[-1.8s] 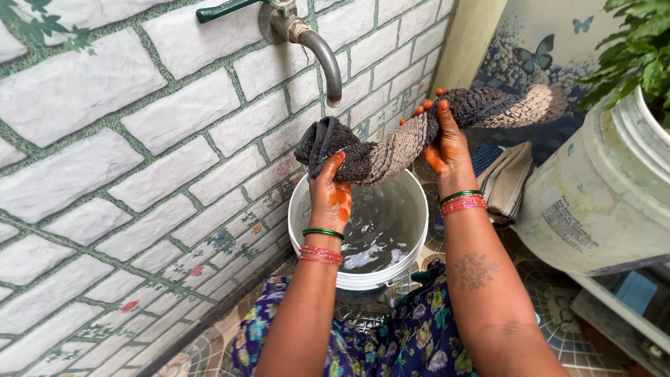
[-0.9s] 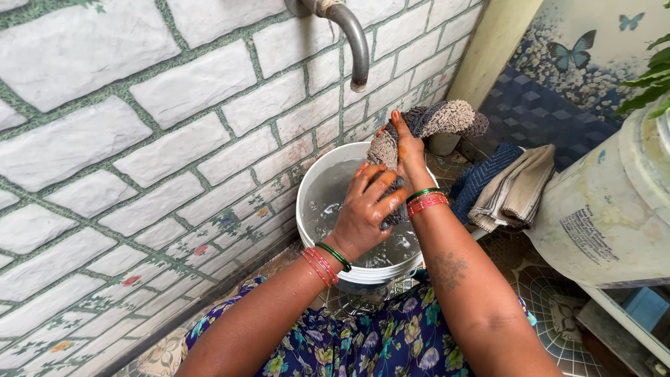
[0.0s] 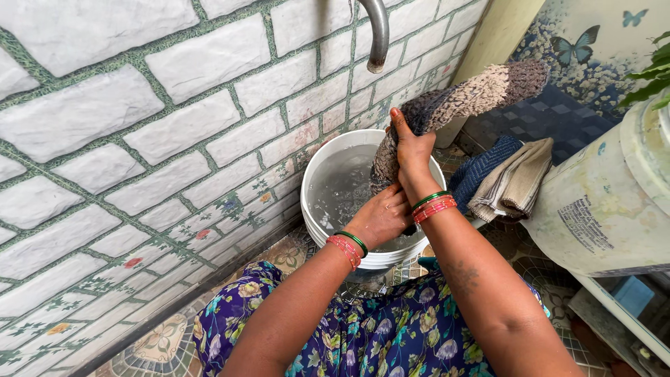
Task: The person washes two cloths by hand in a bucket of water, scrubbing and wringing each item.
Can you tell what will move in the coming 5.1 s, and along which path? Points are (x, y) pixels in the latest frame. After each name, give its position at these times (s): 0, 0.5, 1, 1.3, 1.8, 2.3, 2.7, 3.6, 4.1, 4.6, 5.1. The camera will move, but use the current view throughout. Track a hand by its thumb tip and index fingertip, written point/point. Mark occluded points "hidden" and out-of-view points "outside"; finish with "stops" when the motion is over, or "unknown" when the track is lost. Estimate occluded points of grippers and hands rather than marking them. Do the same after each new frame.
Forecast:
grey and beige shaggy cloth mat: (424, 113) (418, 112) (403, 113) (407, 107) (462, 98) (479, 108) (506, 88) (376, 111) (363, 197) (371, 182) (392, 174)
left hand: (404, 219)/(409, 214) (411, 208)/(413, 203) (411, 193)/(425, 190) (412, 187)/(426, 185) (442, 233)/(444, 230) (362, 133)/(360, 135) (429, 166)/(394, 120) (341, 116)/(345, 115) (357, 117)/(405, 132) (310, 89)/(395, 98) (340, 119)/(402, 133)
right hand: (394, 111)/(403, 120) (377, 118)/(399, 121) (361, 123)/(378, 117) (366, 119)/(387, 122) (435, 97)/(430, 102) (540, 79)/(519, 76) (525, 77)/(494, 78) (450, 146)/(431, 133) (487, 99)/(475, 95) (435, 251)/(423, 158) (420, 165)/(406, 104)

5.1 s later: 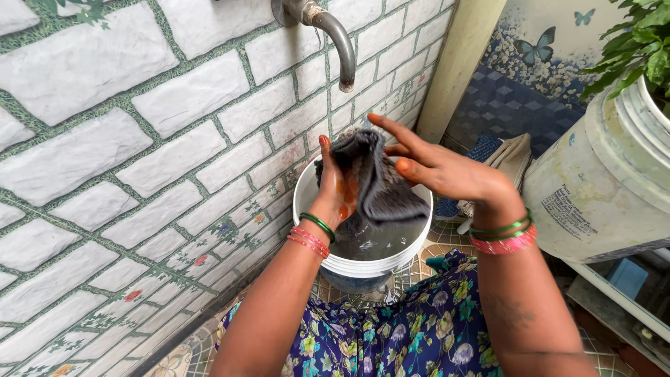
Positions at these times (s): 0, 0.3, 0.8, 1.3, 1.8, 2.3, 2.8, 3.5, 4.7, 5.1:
grey and beige shaggy cloth mat: (372, 183) (362, 193) (347, 216) (357, 182) (347, 207) (354, 193) (342, 184) (345, 174) (356, 202) (360, 220)
left hand: (318, 138)/(378, 144) (336, 162)/(351, 194) (325, 205)/(324, 201) (358, 194)/(352, 176) (353, 177)/(343, 190) (348, 158)/(350, 162) (314, 147)/(319, 151) (308, 134)/(307, 148) (330, 197)/(315, 181) (329, 210)/(342, 198)
right hand: (391, 172)/(374, 118) (362, 197)/(361, 167) (368, 227)/(353, 194) (367, 177)/(356, 168) (353, 191)/(373, 165) (353, 169)/(374, 143) (356, 170)/(370, 157) (395, 142)/(385, 126) (373, 191)/(386, 176) (389, 209)/(386, 194)

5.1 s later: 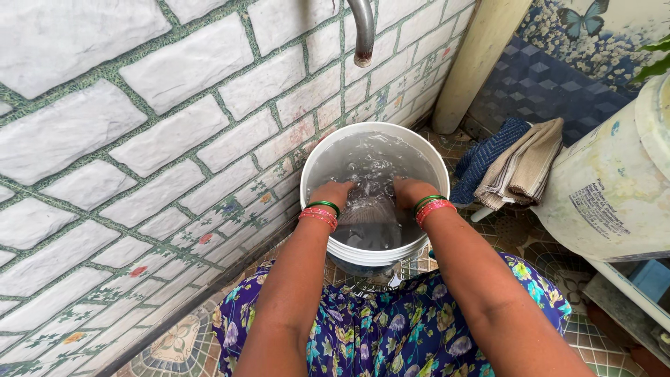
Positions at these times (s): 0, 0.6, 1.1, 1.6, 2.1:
grey and beige shaggy cloth mat: (370, 207) (368, 172) (385, 132) (382, 162) (369, 195)
left hand: (338, 194)/(352, 183) (325, 158)/(318, 133) (315, 107)/(306, 87) (332, 136)/(326, 121) (342, 184)/(341, 176)
right hand: (401, 198)/(399, 181) (414, 154)/(417, 137) (465, 82)/(470, 68) (428, 122)/(435, 108) (395, 194)/(394, 173)

